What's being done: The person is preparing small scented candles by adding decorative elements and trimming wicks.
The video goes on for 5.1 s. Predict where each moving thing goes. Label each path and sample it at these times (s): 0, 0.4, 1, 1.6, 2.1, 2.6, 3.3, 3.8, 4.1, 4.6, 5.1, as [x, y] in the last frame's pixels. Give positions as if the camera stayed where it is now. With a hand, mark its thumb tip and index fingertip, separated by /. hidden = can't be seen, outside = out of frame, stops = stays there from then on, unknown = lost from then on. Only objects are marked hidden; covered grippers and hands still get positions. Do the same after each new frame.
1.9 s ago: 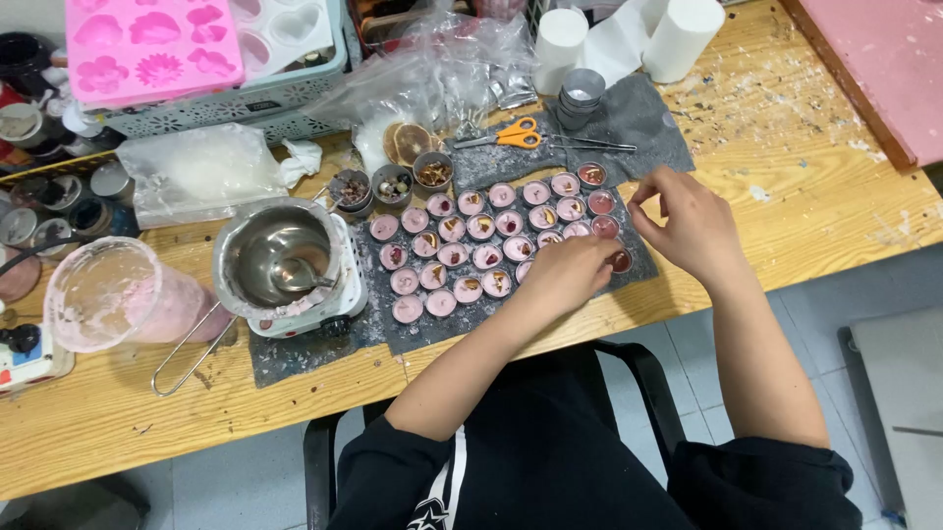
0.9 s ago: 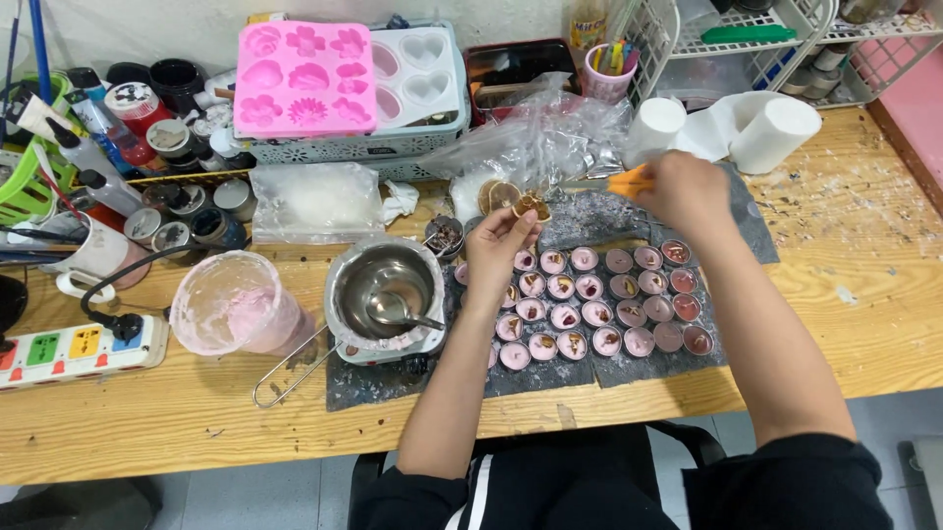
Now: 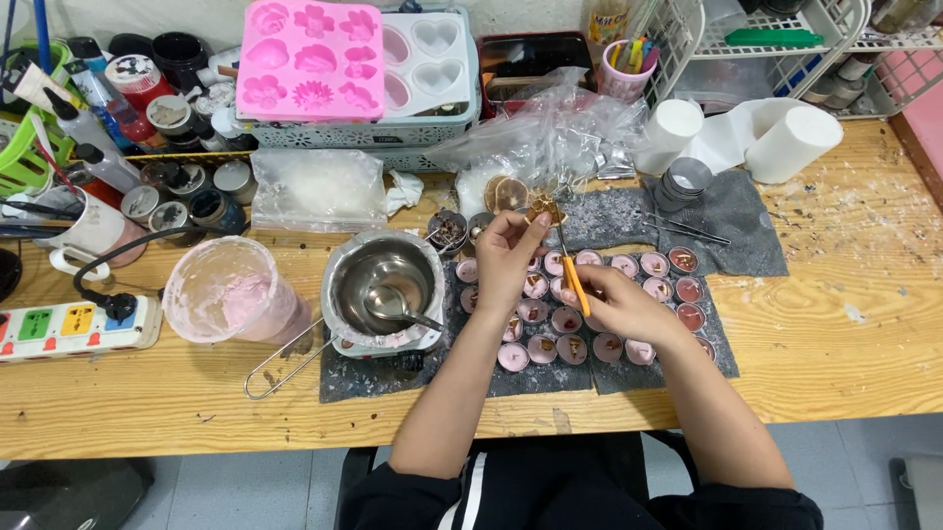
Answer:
orange-handled scissors: [569, 265] [564, 262] [573, 266] [629, 193] [603, 191] [610, 180] stops
small dried orange sliver: hidden hidden hidden hidden hidden hidden [653, 219] [659, 273] [671, 275] [717, 267] [696, 265]
left hand: [542, 220]/[538, 231] [540, 217]/[543, 224] [526, 213]/[536, 210] [532, 217]/[542, 223] [529, 216]/[542, 222] [529, 222]/[539, 226] [519, 218]/[517, 199] [652, 277]/[655, 267] [666, 283]/[661, 273] [675, 275]/[685, 262] [675, 267]/[682, 259]
right hand: [561, 296]/[559, 291] [552, 291]/[565, 302] [587, 285]/[575, 314] [652, 214]/[661, 207] [641, 205]/[641, 198] [555, 250]/[551, 234] [656, 225]/[658, 209] [667, 280]/[671, 266] [679, 280]/[683, 266] [726, 273]/[726, 262] [705, 268]/[705, 261]

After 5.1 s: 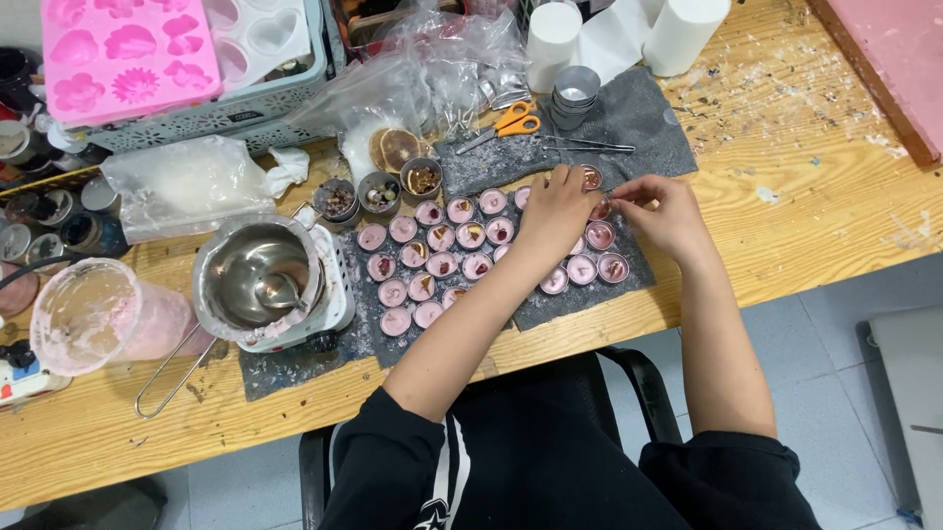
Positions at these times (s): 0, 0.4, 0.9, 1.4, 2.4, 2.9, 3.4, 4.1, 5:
orange-handled scissors: [501, 128] [501, 128] [501, 128] [501, 128] [507, 139] [513, 138] [506, 131] [494, 164] [435, 234]
partial dried orange slice: [421, 178] [421, 178] [421, 178] [421, 178] [421, 178] [421, 178] [436, 180] [458, 182] [407, 179]
left hand: [585, 210]/[593, 200] [585, 212]/[593, 205] [583, 212]/[591, 204] [577, 214]/[595, 198] [419, 197]/[416, 187] [415, 196]/[412, 183] [413, 188]/[407, 159] [450, 204]/[445, 182] [396, 193]/[397, 188]
right hand: [616, 204]/[616, 197] [616, 203]/[615, 195] [613, 202]/[614, 193] [629, 195]/[620, 186] [540, 133]/[537, 130] [544, 128]/[540, 119] [530, 157]/[540, 137] [472, 199]/[472, 195] [431, 269]/[442, 268]

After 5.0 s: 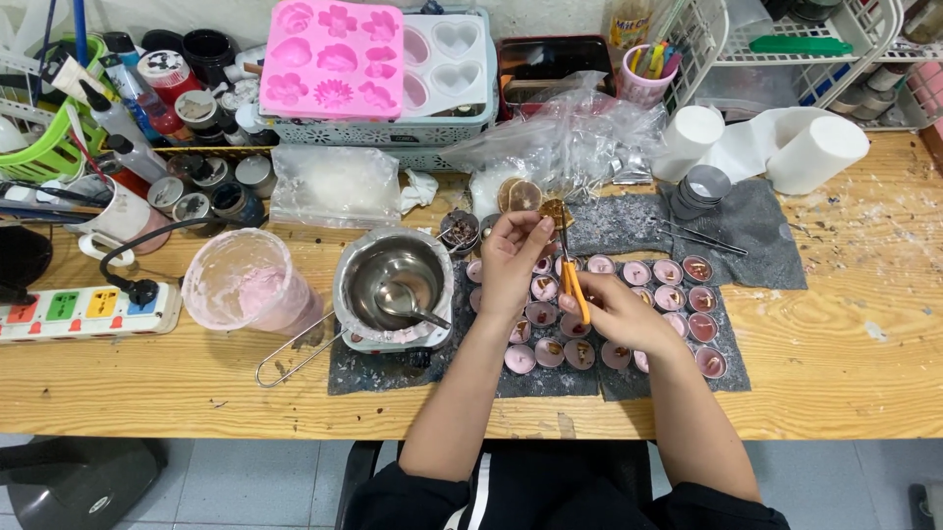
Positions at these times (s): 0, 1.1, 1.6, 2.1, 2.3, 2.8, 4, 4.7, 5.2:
orange-handled scissors: [569, 269] [557, 263] [558, 265] [657, 196] [635, 201] hidden [635, 201] stops
partial dried orange slice: [554, 213] [541, 207] [525, 199] [542, 203] [550, 205] [559, 212] [546, 219] stops
small dried orange sliver: hidden hidden hidden hidden hidden [570, 219] [649, 242] [652, 255] [644, 264]
left hand: [545, 223]/[543, 219] [534, 218]/[548, 204] [517, 213]/[530, 208] [534, 212]/[547, 206] [540, 213]/[551, 204] [551, 217]/[565, 211] [605, 256]/[612, 242] [643, 270]/[647, 261] [624, 260]/[634, 252]
right hand: [558, 300]/[560, 302] [546, 292]/[548, 302] [564, 283]/[563, 315] [678, 222]/[685, 213] [666, 206]/[675, 196] [583, 223]/[578, 209] [658, 247]/[655, 237] [661, 262]/[667, 251] [647, 264]/[658, 244]

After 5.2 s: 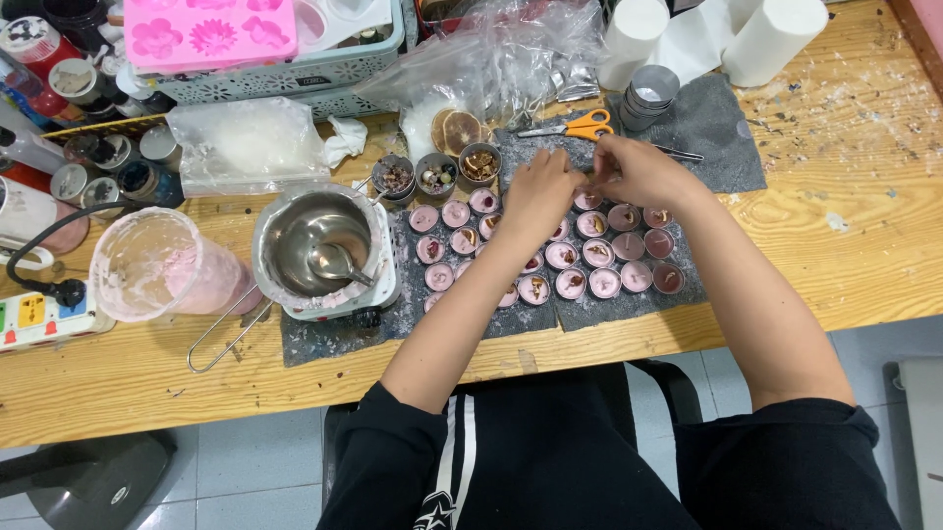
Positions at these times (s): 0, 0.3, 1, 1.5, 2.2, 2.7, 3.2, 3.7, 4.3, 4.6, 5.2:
orange-handled scissors: [572, 128] [572, 128] [572, 128] [572, 128] [571, 136] [582, 117] [554, 145] [518, 234] [511, 233] stops
partial dried orange slice: [479, 163] [479, 163] [479, 163] [484, 165] [490, 168] [505, 144] [530, 171] [497, 168] [499, 177] [497, 176] [487, 173]
left hand: [569, 193]/[578, 183] [570, 195]/[576, 191] [570, 192]/[577, 188] [521, 164]/[529, 152] [466, 165]/[464, 157] [496, 150]/[495, 141] [521, 193]/[521, 177] [492, 184]/[494, 178] [490, 191]/[489, 179] [492, 190]/[492, 183] [485, 184]/[491, 186]
right hand: [592, 195]/[601, 171] [609, 192]/[605, 183] [610, 209]/[600, 199] [616, 190]/[610, 182] [613, 132]/[608, 127] [597, 140]/[608, 128] [541, 183]/[538, 179] [517, 274]/[519, 270] [509, 271]/[511, 255] [507, 270]/[513, 264] [509, 261]/[516, 273]

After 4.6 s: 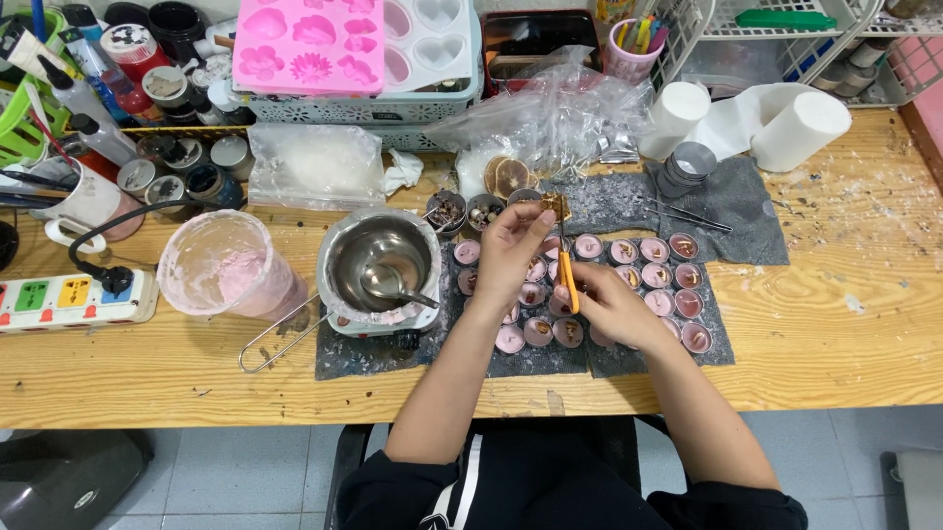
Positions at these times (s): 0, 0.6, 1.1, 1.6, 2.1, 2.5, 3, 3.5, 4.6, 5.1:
orange-handled scissors: [564, 258] [563, 255] [578, 256] [634, 189] [599, 176] [600, 173] [612, 180] stops
partial dried orange slice: [554, 206] [547, 202] [530, 196] [534, 198] [536, 190] [537, 198] stops
small dried orange sliver: hidden hidden hidden hidden hidden hidden hidden [541, 228] [536, 294] [527, 323]
left hand: [549, 217]/[548, 212] [545, 211]/[549, 214] [535, 207]/[541, 210] [529, 195]/[528, 198] [534, 185]/[533, 175] [533, 218]/[535, 213] [527, 230]/[532, 225] [524, 230]/[532, 223] [523, 312]/[525, 299] [519, 335]/[518, 325]
right hand: [556, 292]/[559, 289] [555, 286]/[557, 298] [609, 275]/[578, 312] [636, 212]/[645, 209] [634, 181]/[637, 172] [637, 173]/[635, 163] [558, 223]/[560, 215] [546, 229]/[554, 221] [554, 303]/[554, 294] [539, 331]/[541, 321]

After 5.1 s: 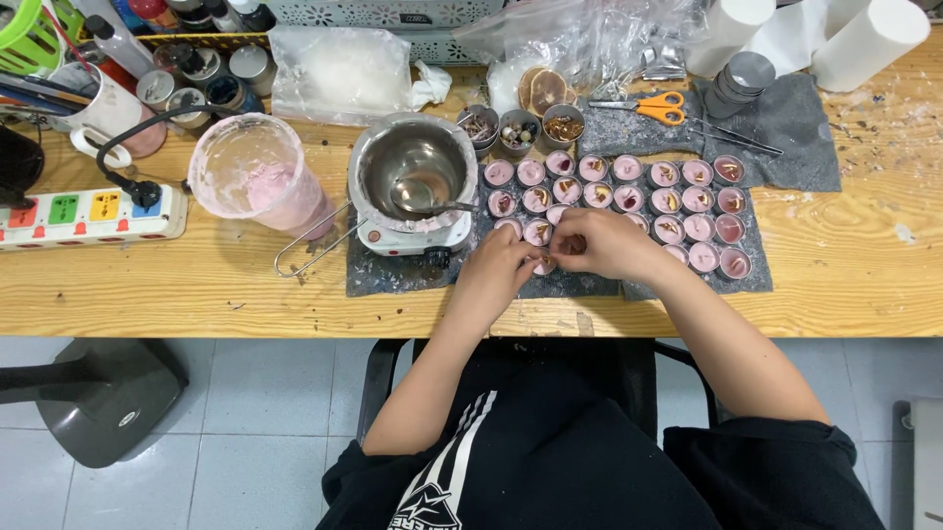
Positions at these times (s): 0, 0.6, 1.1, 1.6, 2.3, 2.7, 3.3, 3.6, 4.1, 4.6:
partial dried orange slice: [563, 127] [563, 127] [563, 127] [563, 127] [563, 127] [563, 127] [563, 127] [563, 127] [564, 119] [578, 112]
left hand: [536, 267]/[535, 257] [529, 270]/[533, 255] [534, 267]/[534, 259] [527, 263]/[525, 255] [530, 266]/[533, 255] [530, 261]/[531, 252] [553, 214]/[552, 191] [560, 164]/[563, 139] [557, 173]/[557, 140] [568, 130]/[559, 103]
right hand: [557, 263]/[559, 253] [564, 274]/[556, 267] [543, 273]/[549, 263] [550, 275]/[549, 266] [557, 273]/[549, 259] [556, 272]/[550, 259] [603, 181]/[601, 174] [578, 129]/[579, 119] [578, 128]/[579, 119] [597, 111]/[591, 103]

